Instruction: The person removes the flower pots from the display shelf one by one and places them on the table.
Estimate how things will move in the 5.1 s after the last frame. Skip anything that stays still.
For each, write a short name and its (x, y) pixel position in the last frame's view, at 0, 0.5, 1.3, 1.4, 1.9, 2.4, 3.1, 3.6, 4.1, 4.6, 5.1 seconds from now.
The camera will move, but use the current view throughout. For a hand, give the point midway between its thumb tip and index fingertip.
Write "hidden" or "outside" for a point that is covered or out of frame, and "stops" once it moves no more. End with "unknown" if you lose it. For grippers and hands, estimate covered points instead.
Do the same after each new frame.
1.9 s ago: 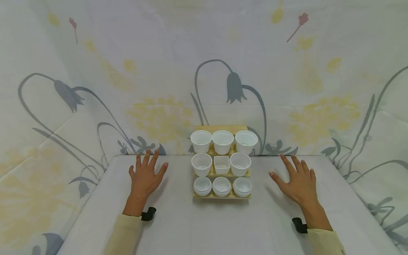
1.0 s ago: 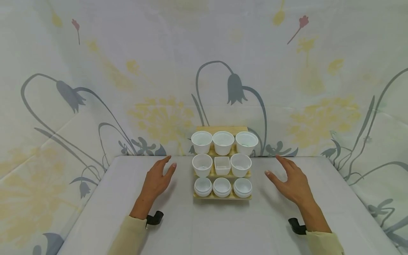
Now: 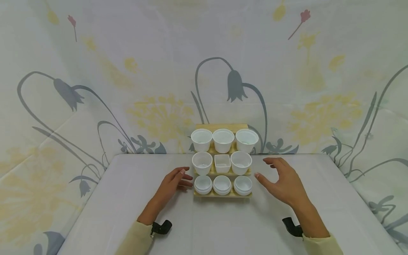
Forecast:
small round white pot: (243, 185) (243, 185) (243, 185) (243, 185) (243, 185) (244, 185) (244, 184) (239, 185) (230, 188) (221, 193) (215, 198)
left hand: (189, 169) (195, 175) (197, 181) stops
right hand: (261, 166) (254, 175) (244, 184) (244, 184) (244, 186) (245, 185) (244, 185) (239, 186) (231, 189) (222, 194) (216, 200)

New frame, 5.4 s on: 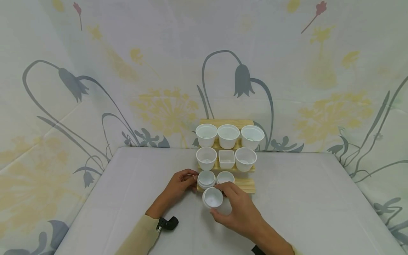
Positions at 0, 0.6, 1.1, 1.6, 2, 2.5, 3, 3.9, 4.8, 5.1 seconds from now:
small round white pot: (213, 198) (208, 202) (206, 204) (205, 207) stops
right hand: (214, 200) (209, 203) (207, 204) (206, 206) (207, 207) (208, 206) (208, 204) (222, 188) (228, 182) (227, 182)

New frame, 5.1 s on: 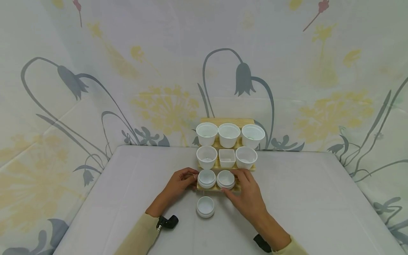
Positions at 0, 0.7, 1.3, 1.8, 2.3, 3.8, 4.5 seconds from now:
small round white pot: (226, 180) (226, 179) (227, 179) (226, 182) (226, 185) (224, 199) (225, 203)
right hand: (227, 181) (227, 181) (228, 180) (227, 183) (228, 187) (226, 200) (227, 206)

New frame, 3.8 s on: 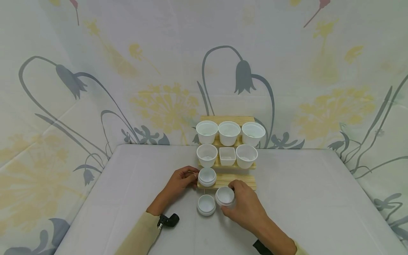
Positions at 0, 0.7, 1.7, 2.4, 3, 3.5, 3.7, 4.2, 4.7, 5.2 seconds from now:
small round white pot: (225, 197) (226, 201) (225, 205) stops
right hand: (226, 198) (227, 204) (227, 206) (225, 204) (225, 197) (225, 192) (224, 191) (223, 189) (223, 187) (221, 185)

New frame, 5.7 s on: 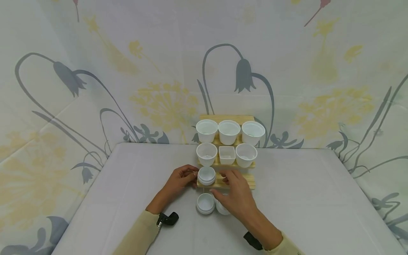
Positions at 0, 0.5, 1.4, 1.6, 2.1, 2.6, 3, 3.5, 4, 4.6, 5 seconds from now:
small round white pot: (207, 176) (207, 176) (207, 176) (207, 176) (207, 176) (208, 176) (209, 177) (210, 179) (213, 181) (216, 182) (217, 183)
right hand: (217, 182) (214, 180) (209, 177) (209, 176) (209, 176) (209, 177) (209, 178) (211, 179) (212, 182) (216, 183) (217, 184)

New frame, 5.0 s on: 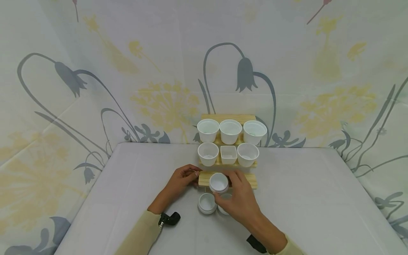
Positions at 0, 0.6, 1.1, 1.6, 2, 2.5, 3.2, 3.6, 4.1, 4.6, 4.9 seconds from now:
small round white pot: (219, 183) (227, 185) (230, 186) (235, 189) (240, 193) (244, 196) (246, 201) stops
right hand: (219, 184) (227, 185) (231, 186) (236, 190) (241, 192) (245, 196) (248, 201) (248, 203) (248, 203) (247, 198) (251, 188)

